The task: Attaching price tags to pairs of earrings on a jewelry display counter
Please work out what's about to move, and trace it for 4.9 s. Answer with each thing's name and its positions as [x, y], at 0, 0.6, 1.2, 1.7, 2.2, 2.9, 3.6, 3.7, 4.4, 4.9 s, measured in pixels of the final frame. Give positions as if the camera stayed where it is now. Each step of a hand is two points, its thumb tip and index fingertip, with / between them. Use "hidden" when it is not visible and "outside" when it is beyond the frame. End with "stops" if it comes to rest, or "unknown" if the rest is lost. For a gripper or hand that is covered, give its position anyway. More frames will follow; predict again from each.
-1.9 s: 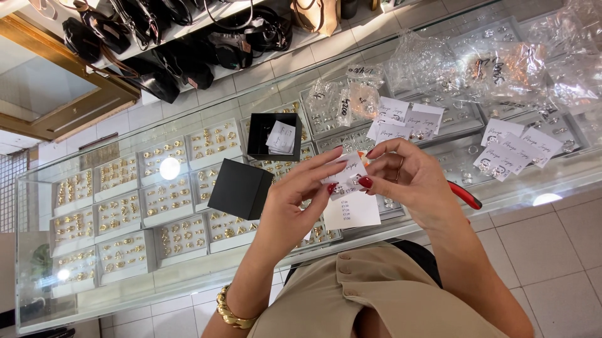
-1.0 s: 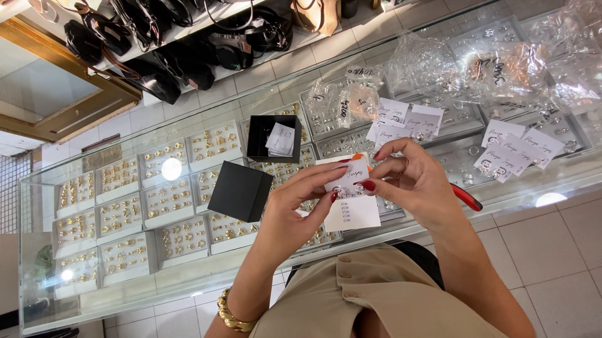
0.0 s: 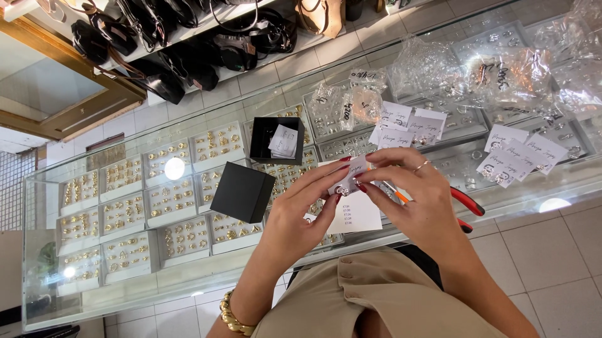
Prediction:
white earring card with silver hoops: [347, 177] [345, 174] [390, 181] [601, 139] [578, 146] [540, 156] [540, 156] [540, 156] [540, 156] hidden
white earring card with script logo: [309, 219] [309, 219] [309, 219] [309, 219] [297, 225] [334, 214] [329, 217] [329, 216] [329, 210] [327, 205]
left hand: [335, 193]/[349, 166] [337, 193]/[341, 167] [367, 200]/[375, 170] [308, 203]/[308, 193] [300, 232]/[280, 218] [327, 231]/[323, 228] [334, 231]/[323, 226] [334, 231]/[323, 225] [336, 228]/[320, 194] [339, 254]/[327, 225]
right hand: [365, 182]/[362, 178] [357, 184]/[365, 182] [393, 180]/[408, 165] outside unknown

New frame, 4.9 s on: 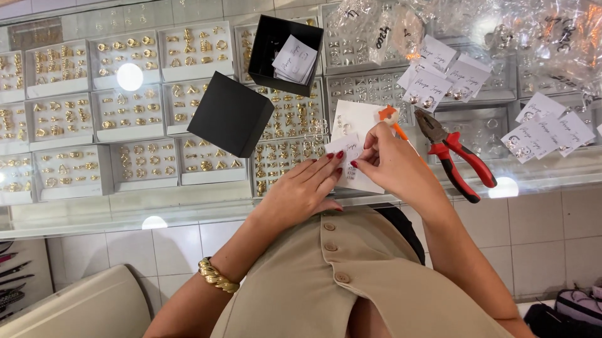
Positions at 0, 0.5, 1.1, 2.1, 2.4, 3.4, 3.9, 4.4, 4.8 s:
white earring card with script logo: [344, 151] [343, 149] [346, 149] [357, 149] [342, 128] [367, 129] [362, 131] [364, 124] [363, 118]
small silver hoop earring: hidden hidden hidden hidden [388, 141] [364, 145] stops
left hand: [347, 209]/[338, 174] [349, 211]/[346, 168] [353, 211]/[347, 165] [344, 162]/[348, 144] [332, 133]/[335, 127] [357, 152]/[357, 127] [360, 150]/[350, 123] [354, 151]/[331, 94] [347, 144]/[335, 103]
right hand: [363, 163]/[369, 149] [359, 163]/[361, 148] [395, 135]/[399, 120] [382, 106]/[384, 108] [393, 131]/[389, 122] [367, 147]/[372, 138] [365, 153]/[369, 140] [369, 149]/[372, 136] [363, 145]/[367, 130]

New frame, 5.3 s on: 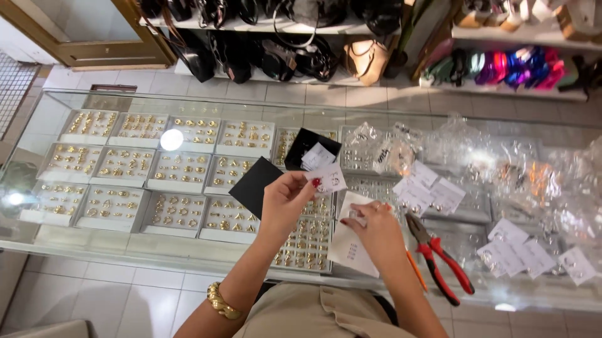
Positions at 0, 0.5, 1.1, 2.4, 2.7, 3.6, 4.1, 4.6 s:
white earring card with script logo: [326, 179] [329, 186] [331, 188] [351, 205] [352, 203] [361, 213] [359, 202] [373, 177]
small silver hoop earring: hidden hidden [364, 220] [367, 206] [367, 205] [368, 199] [368, 196] [388, 181]
left hand: [316, 182]/[315, 179] [321, 189]/[315, 192] [325, 188]/[321, 191] [349, 216]/[342, 210] [351, 216]/[343, 211] [356, 222]/[350, 224] [358, 212]/[347, 213] [366, 187]/[353, 187]
right hand: [347, 219]/[353, 207] [361, 222]/[355, 217] [355, 219]/[358, 217] [368, 210]/[385, 205] [370, 211]/[390, 211] [379, 211]/[390, 191] [374, 205]/[388, 182] [393, 190]/[431, 184]

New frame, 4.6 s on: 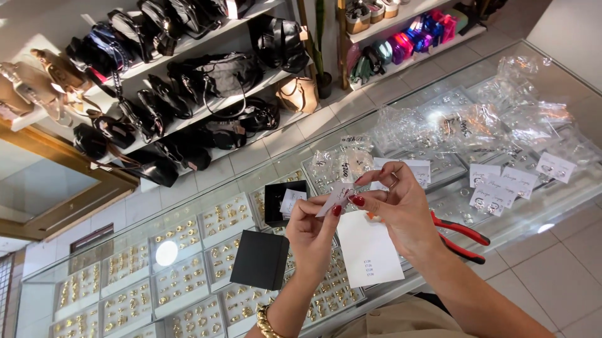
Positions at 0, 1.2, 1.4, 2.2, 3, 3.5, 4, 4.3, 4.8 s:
white earring card with script logo: [335, 199] [339, 224] [339, 227] [338, 235] [352, 207] [596, 167] [546, 168] stops
small silver hoop earring: [349, 194] [352, 215] [352, 217] [352, 228] hidden hidden hidden hidden hidden
left hand: [334, 211]/[323, 216] [349, 224]/[318, 209] [348, 226]/[308, 218] [347, 232]/[306, 219] [339, 210]/[341, 204] [315, 193]/[319, 189] [293, 207]/[278, 208] [294, 207]/[284, 205] [286, 204]/[285, 201]
right hand: [357, 200]/[383, 178] [358, 222]/[381, 197] [359, 223]/[386, 202] [360, 234]/[388, 207] [353, 218]/[358, 203] [587, 168]/[601, 166] unknown

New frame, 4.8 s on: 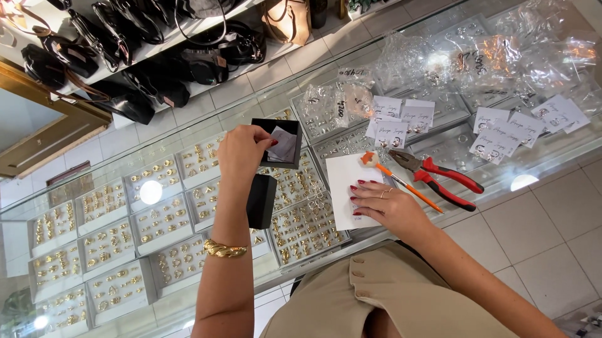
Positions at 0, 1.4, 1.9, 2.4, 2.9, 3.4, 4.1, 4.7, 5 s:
white earring card with script logo: [282, 144] [359, 183] [352, 182] [351, 181] [350, 181] [349, 181] [351, 181] [310, 129] [308, 126]
left hand: [272, 145]/[271, 142] [345, 180]/[349, 171] [341, 186]/[343, 173] [341, 185]/[342, 173] [341, 185]/[342, 173] [341, 185]/[342, 173] [339, 185]/[342, 174] [298, 140]/[302, 140] [300, 139]/[307, 121]
right hand: [354, 209]/[350, 202] [382, 186]/[374, 181] [360, 196]/[370, 179] [355, 197]/[367, 182] [353, 198]/[364, 182] [352, 199]/[360, 182] [353, 194]/[369, 192] [348, 183]/[347, 181] [315, 189]/[312, 180]

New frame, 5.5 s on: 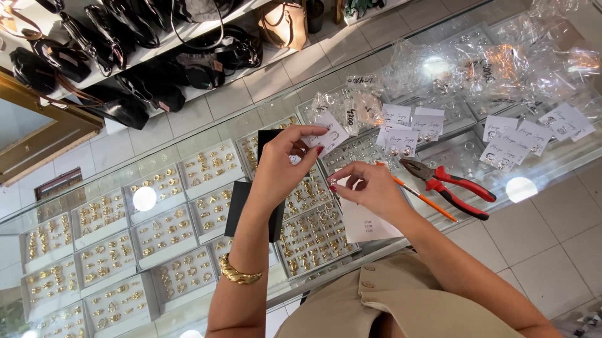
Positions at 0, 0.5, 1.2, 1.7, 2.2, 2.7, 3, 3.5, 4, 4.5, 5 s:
white earring card with script logo: [325, 133] [355, 140] [382, 150] [381, 153] [382, 155] [377, 148] [378, 150] [353, 141] [329, 131] [333, 137] [346, 149]
small silver hoop earring: [333, 181] [369, 166] [377, 167] [378, 170] [380, 173] [379, 170] [383, 171] [360, 143] [335, 135] [340, 140] [359, 150]
small silver hoop earring: hidden hidden hidden hidden hidden hidden hidden hidden hidden [334, 191] [379, 173]
left hand: [317, 149]/[324, 128] [340, 159]/[356, 133] [366, 170]/[384, 150] [371, 169]/[387, 153] [373, 175]/[381, 154] [365, 176]/[369, 144] [367, 180]/[369, 145] [342, 158]/[343, 135] [311, 146]/[320, 128] [316, 151]/[328, 131] [339, 158]/[330, 122]
right hand: [334, 190]/[334, 178] [374, 168]/[379, 154] [382, 165]/[387, 159] [382, 168]/[388, 163] [381, 176]/[388, 169] [381, 169]/[385, 160] [384, 170]/[387, 162] [360, 180]/[367, 166] [332, 196]/[327, 187] [338, 192]/[336, 187] [377, 180]/[384, 168]

